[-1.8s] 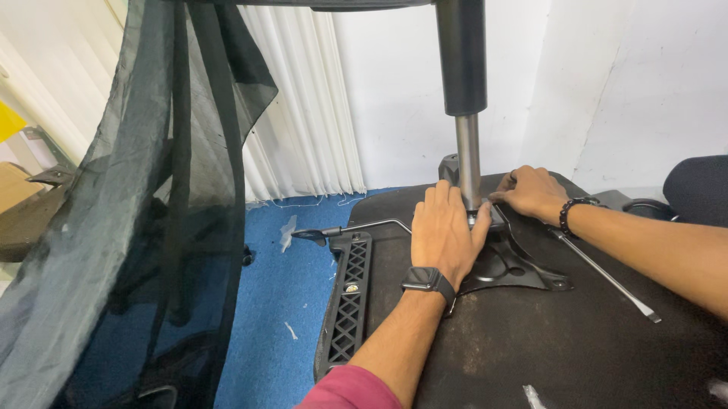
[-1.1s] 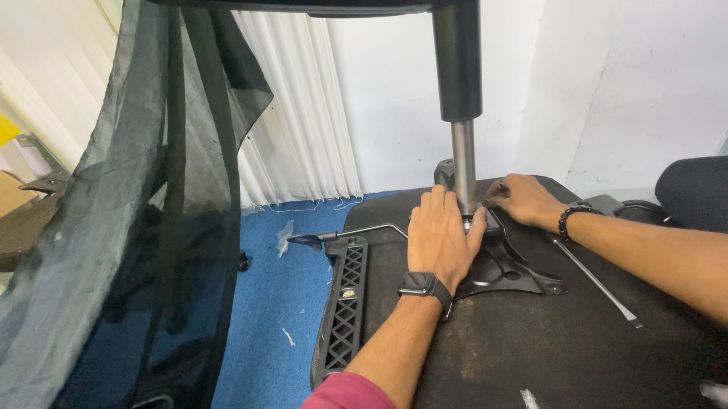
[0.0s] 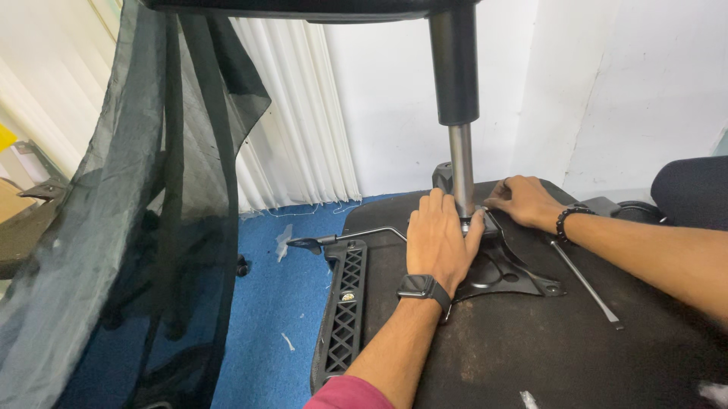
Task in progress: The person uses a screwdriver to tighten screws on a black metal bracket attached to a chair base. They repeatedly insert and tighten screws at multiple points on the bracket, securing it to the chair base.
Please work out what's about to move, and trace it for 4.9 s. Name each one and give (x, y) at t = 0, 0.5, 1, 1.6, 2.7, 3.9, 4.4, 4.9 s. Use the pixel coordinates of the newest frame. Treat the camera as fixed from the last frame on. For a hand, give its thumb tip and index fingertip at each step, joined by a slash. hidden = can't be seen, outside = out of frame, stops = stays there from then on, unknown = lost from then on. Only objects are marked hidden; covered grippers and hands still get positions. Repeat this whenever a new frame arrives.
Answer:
left hand: (482, 212)/(454, 213) (481, 212)/(454, 215) (482, 212)/(454, 213) (481, 212)/(455, 215) (481, 212)/(455, 215) (482, 212)/(454, 215) (480, 207)/(453, 208) (518, 217)/(503, 201)
right hand: (487, 201)/(497, 199) (488, 204)/(498, 201) (489, 204)/(501, 203) (490, 199)/(498, 199) (489, 203)/(492, 199) (493, 201)/(497, 198) (499, 195)/(509, 199) (529, 177)/(519, 189)

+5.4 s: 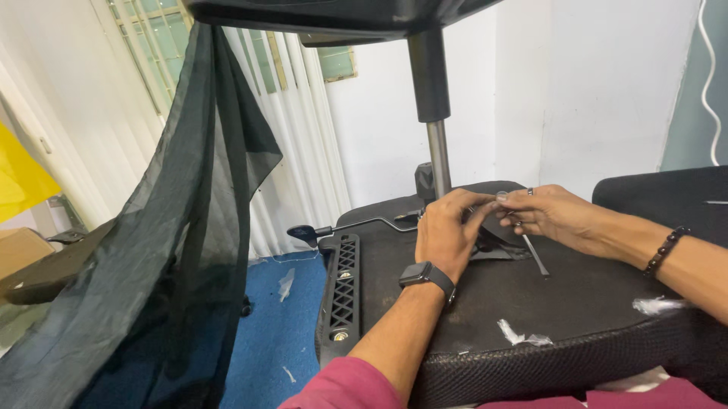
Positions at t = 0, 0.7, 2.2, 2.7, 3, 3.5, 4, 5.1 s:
brass screw: (499, 199) hidden (493, 200) (492, 207) (492, 206) (501, 199) (494, 203) (532, 199)
left hand: (493, 203)/(492, 197) (497, 215)/(494, 212) (488, 195)/(492, 217) (486, 204)/(487, 215) (488, 205)/(489, 212) (497, 216)/(491, 210) (488, 215)/(489, 206) (518, 219)/(528, 192)
right hand: (506, 195)/(495, 213) (521, 182)/(515, 211) (496, 212)/(501, 202) (529, 187)/(518, 202) (518, 181)/(503, 175) (511, 190)/(501, 190) (514, 202)/(500, 194) (538, 209)/(539, 197)

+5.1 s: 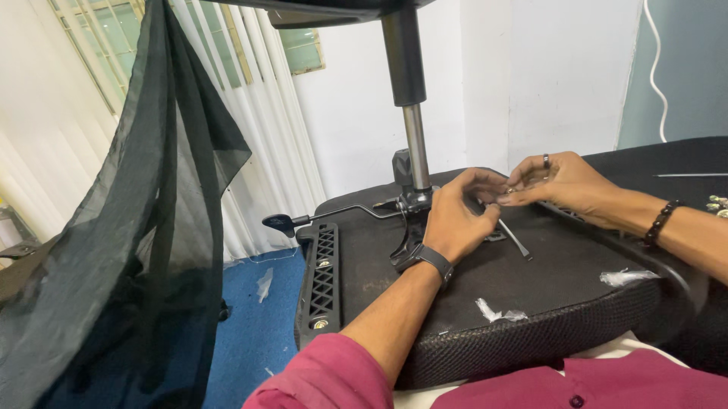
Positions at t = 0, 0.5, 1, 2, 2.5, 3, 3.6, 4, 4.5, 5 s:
black-handled screwdriver: (500, 225) (500, 225) (500, 225) (466, 210) (397, 152) (319, 86) (319, 94) (320, 97) stops
brass screw: (379, 206) (379, 206) (379, 206) (379, 206) (379, 206) (375, 187) stops
left hand: (493, 207)/(501, 182) (513, 219)/(520, 201) (457, 205)/(462, 200) (358, 187)/(357, 186) (376, 203)/(376, 207) (394, 201)/(393, 198) stops
right hand: (512, 200)/(514, 189) (634, 184)/(651, 177) (694, 170)/(715, 167) (469, 205)/(477, 189) (434, 84)/(436, 63) (375, 119)/(384, 85) (369, 118)/(373, 96) (365, 118)/(368, 97) (367, 121)/(370, 100) (371, 111)/(364, 98)

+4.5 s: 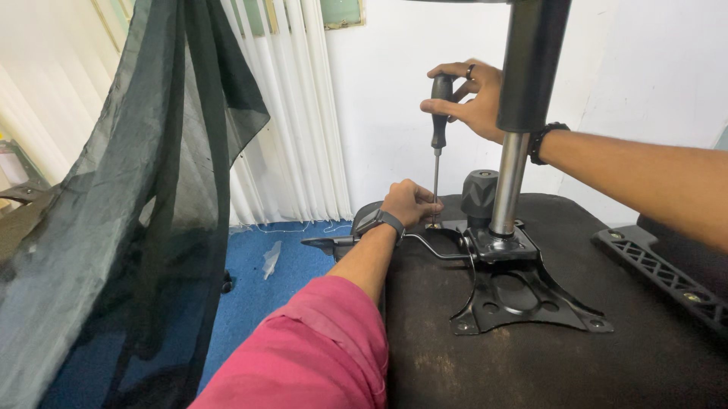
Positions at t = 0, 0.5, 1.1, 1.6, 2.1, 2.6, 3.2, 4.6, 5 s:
left hand: (439, 207)/(440, 205) (439, 210)/(437, 210) (437, 207)/(434, 211) (439, 209)/(430, 217) (437, 213)/(429, 217) (437, 213)/(433, 208) (438, 211)/(432, 211) (444, 194)/(442, 194) (447, 193)/(439, 188)
right hand: (428, 110)/(435, 80) (437, 98)/(428, 75) (440, 92)/(433, 74) (433, 98)/(437, 79) (431, 115)/(436, 74) (438, 123)/(436, 121) (445, 125)/(441, 124) (436, 141)/(432, 136) (435, 140)/(433, 135)

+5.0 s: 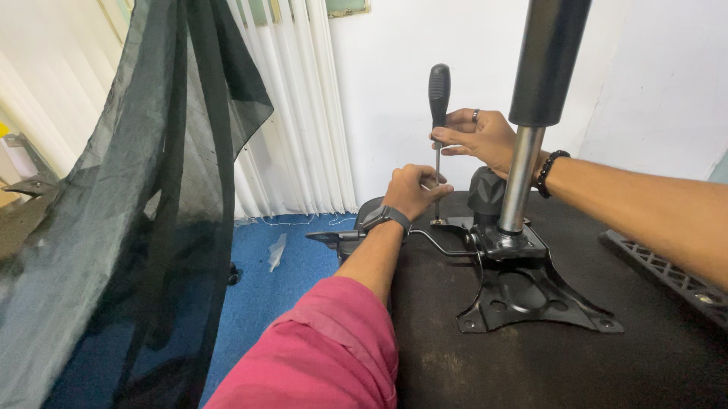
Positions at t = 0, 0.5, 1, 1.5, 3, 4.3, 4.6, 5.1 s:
left hand: (451, 187)/(443, 182) (452, 188)/(444, 184) (449, 197)/(439, 192) (431, 207)/(433, 202) (427, 207)/(424, 208) (437, 219)/(434, 213) (437, 221)/(433, 214) (437, 220)/(428, 216)
right hand: (439, 132)/(437, 127) (440, 131)/(436, 126) (444, 133)/(443, 118) (441, 129)/(441, 122) (447, 121)/(444, 116) (449, 118)/(444, 112) (451, 117)/(444, 113) (445, 121)/(439, 115)

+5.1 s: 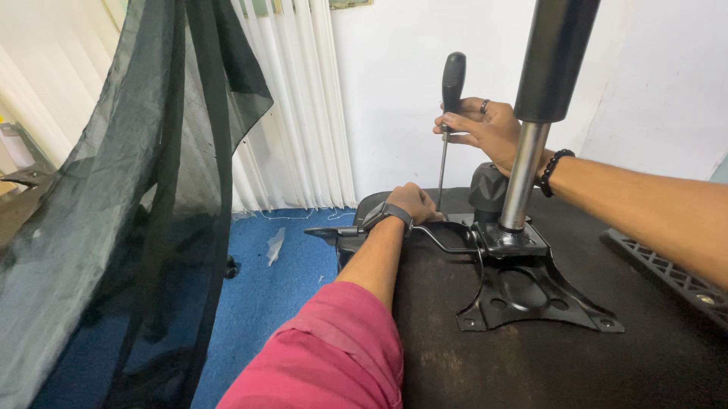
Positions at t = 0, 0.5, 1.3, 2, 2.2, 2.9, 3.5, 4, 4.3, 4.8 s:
black-handled screwdriver: (446, 133) (449, 134) (455, 132) (453, 134) (450, 132) (460, 130) (471, 126) stops
right hand: (449, 118)/(443, 111) (447, 122)/(445, 110) (452, 115)/(446, 113) (447, 123)/(447, 112) (454, 117)/(451, 108) (471, 111)/(456, 106) (478, 110)/(463, 104) (478, 110)/(464, 106) (475, 110)/(463, 107) (472, 105)/(468, 105)

